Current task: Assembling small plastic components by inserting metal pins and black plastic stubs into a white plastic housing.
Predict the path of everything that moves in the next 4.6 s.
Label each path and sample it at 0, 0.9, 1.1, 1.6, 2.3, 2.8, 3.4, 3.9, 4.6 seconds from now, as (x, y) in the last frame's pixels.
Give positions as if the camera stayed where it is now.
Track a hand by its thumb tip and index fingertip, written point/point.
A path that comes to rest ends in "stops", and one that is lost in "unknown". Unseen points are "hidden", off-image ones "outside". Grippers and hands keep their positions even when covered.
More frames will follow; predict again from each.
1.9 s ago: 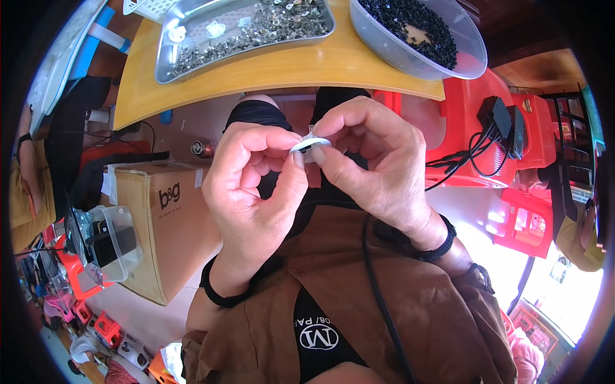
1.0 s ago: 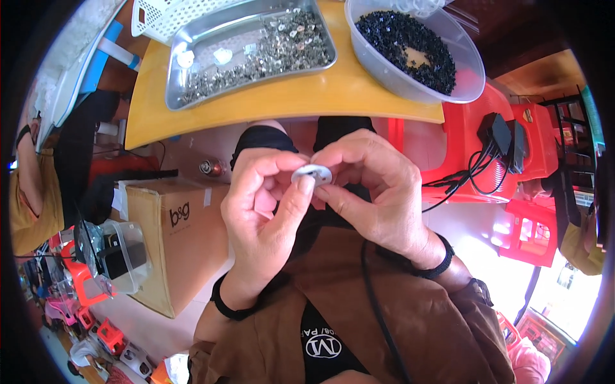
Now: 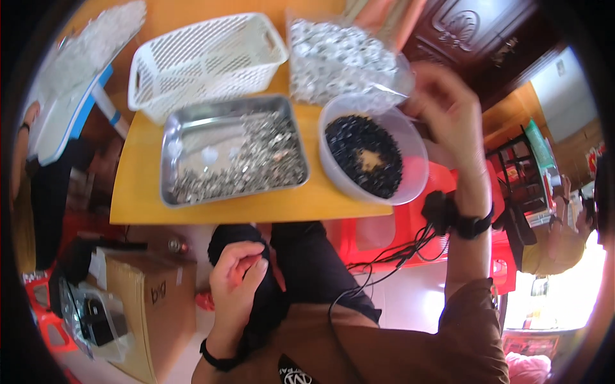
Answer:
white round plastic housing: (209, 155) (225, 153) (222, 195) (223, 258) (230, 258) (227, 256) (233, 261) (246, 258) (282, 269)
small metal pin: hidden hidden hidden hidden hidden hidden (262, 161) (261, 234) (296, 261)
left hand: (263, 264)/(258, 248) (239, 262)/(237, 252) (233, 258)/(221, 239) (231, 269)/(211, 242) (226, 265)/(222, 237) (209, 253)/(229, 236) (232, 266)/(225, 243) (260, 268)/(243, 239) (294, 279)/(279, 252)
right hand: (409, 108)/(412, 83) (235, 152)/(226, 145) (235, 195)/(230, 180) (263, 200)/(258, 187) (269, 159)/(264, 155) (253, 174)/(246, 169) (261, 158)/(262, 155) (268, 226)/(262, 222) (307, 255)/(301, 252)

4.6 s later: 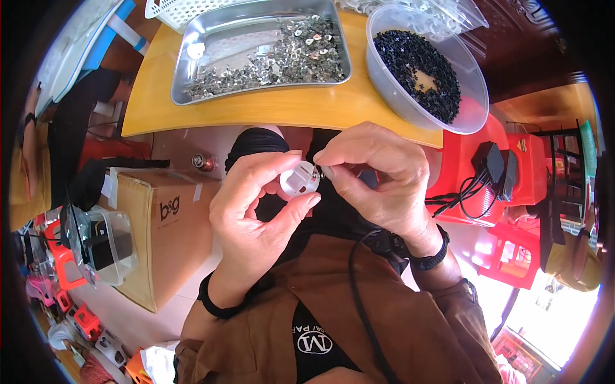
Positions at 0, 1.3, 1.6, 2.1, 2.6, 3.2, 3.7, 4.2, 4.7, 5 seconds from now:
white round plastic housing: (300, 180) (313, 189) (315, 184) (318, 180) (314, 182) (307, 190) (322, 187) stops
small metal pin: (320, 171) (316, 193) hidden hidden hidden hidden (322, 188) (324, 188) (322, 192) (322, 195)
left hand: (314, 197)/(298, 156) (312, 196)/(311, 175) (309, 191)/(308, 170) (313, 193)/(308, 174) (307, 190)/(306, 165) (305, 194)/(304, 174) (311, 194)/(311, 164) (316, 202)/(315, 166) (319, 204)/(315, 171) (319, 203)/(319, 178)
right hand: (335, 167)/(328, 159) (332, 188)/(331, 181) (332, 192)/(328, 191) (321, 181)/(332, 160) (319, 191)/(323, 172) (320, 205)/(320, 182) (332, 187)/(331, 168) (330, 185)/(328, 168) (336, 194)/(336, 184) (333, 194)/(342, 186)

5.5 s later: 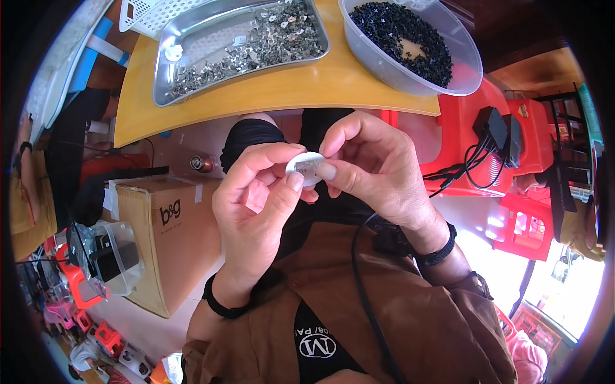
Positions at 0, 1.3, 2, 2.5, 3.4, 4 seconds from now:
white round plastic housing: (307, 169) (277, 174) (295, 168) (320, 166) (292, 181) (295, 176)
small metal pin: (307, 167) hidden (293, 165) hidden hidden hidden
small black plastic stub: hidden hidden (407, 44) (346, 147) (324, 166) (313, 168)
left hand: (299, 178)/(299, 150) (279, 169)/(277, 155) (289, 172)/(290, 144) (312, 162)/(322, 146) (315, 175)/(314, 162) (312, 177)/(298, 144)
right hand: (320, 165)/(329, 150) (406, 71)/(405, 59) (415, 49)/(412, 45) (358, 147)/(358, 140) (339, 169)/(344, 156) (331, 173)/(323, 155)

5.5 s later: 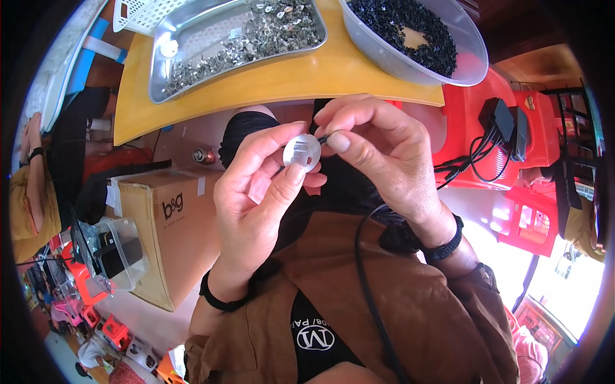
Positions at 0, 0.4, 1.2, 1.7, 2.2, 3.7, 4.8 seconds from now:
white round plastic housing: (302, 154) (306, 155) (312, 163) (295, 151) (300, 150) (306, 150) (308, 156)
small black plastic stub: (323, 139) (316, 148) (314, 154) (300, 144) (297, 149) (302, 149) hidden
left hand: (305, 166)/(299, 130) (303, 176)/(284, 133) (312, 183)/(299, 149) (302, 169)/(285, 138) (295, 168)/(285, 139) (303, 167)/(289, 140) (310, 179)/(298, 151)
right hand: (335, 141)/(329, 133) (331, 153)/(332, 142) (335, 152)/(333, 144) (314, 148)/(316, 128) (312, 153)/(312, 133) (316, 149)/(319, 128) (321, 159)/(319, 139)

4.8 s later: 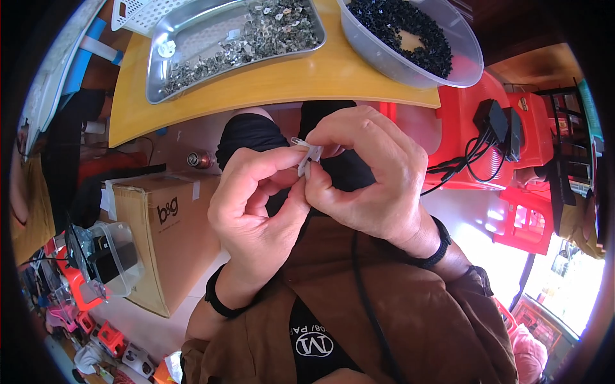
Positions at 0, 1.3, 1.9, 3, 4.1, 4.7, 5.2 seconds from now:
white round plastic housing: (308, 156) (298, 158) (295, 163) (307, 146) hidden hidden hidden
white round plastic housing: (167, 49) (167, 49) (167, 49) (167, 49) (185, 46) (232, 142) (285, 158)
left hand: (310, 180)/(299, 151) (298, 166)/(282, 139) (281, 166)/(280, 151) (287, 163)/(261, 127) (226, 165)/(220, 155) (244, 173)/(197, 123) (295, 171)/(270, 133)
right hand: (322, 159)/(321, 138) (314, 170)/(314, 152) (302, 172)/(307, 157) (323, 144)/(319, 130) (192, 50)/(188, 41) (236, 141)/(230, 137) (315, 145)/(300, 118)

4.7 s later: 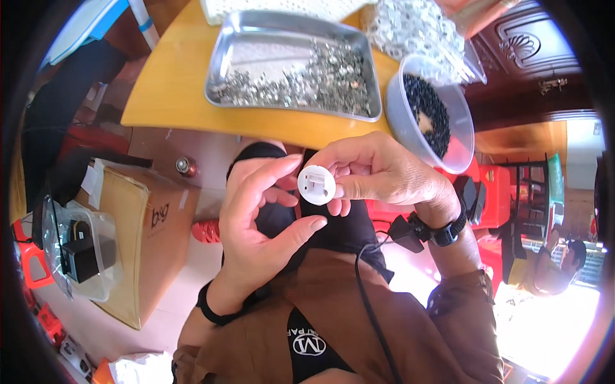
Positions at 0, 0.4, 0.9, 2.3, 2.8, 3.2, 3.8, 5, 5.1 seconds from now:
white round plastic housing: (316, 184) (348, 207) (346, 207) (318, 198) (343, 205) (359, 211) (351, 215) (343, 209) (344, 210)
small metal pin: hidden hidden hidden (340, 137) (351, 208) (360, 214) (352, 219) (345, 207) (345, 207)
left hand: (316, 212)/(287, 155) (347, 218)/(352, 189) (351, 221)/(351, 189) (328, 216)/(315, 174) (351, 225)/(345, 184) (357, 227)/(353, 191) (348, 223)/(351, 197) (340, 212)/(335, 185) (343, 212)/(340, 188)
right hand: (327, 186)/(306, 177) (368, 202)/(357, 177) (383, 111)/(381, 93) (353, 123)/(352, 117) (359, 202)/(370, 195) (366, 206)/(375, 201) (361, 211)/(371, 209) (354, 210)/(356, 197) (354, 211)/(355, 197)

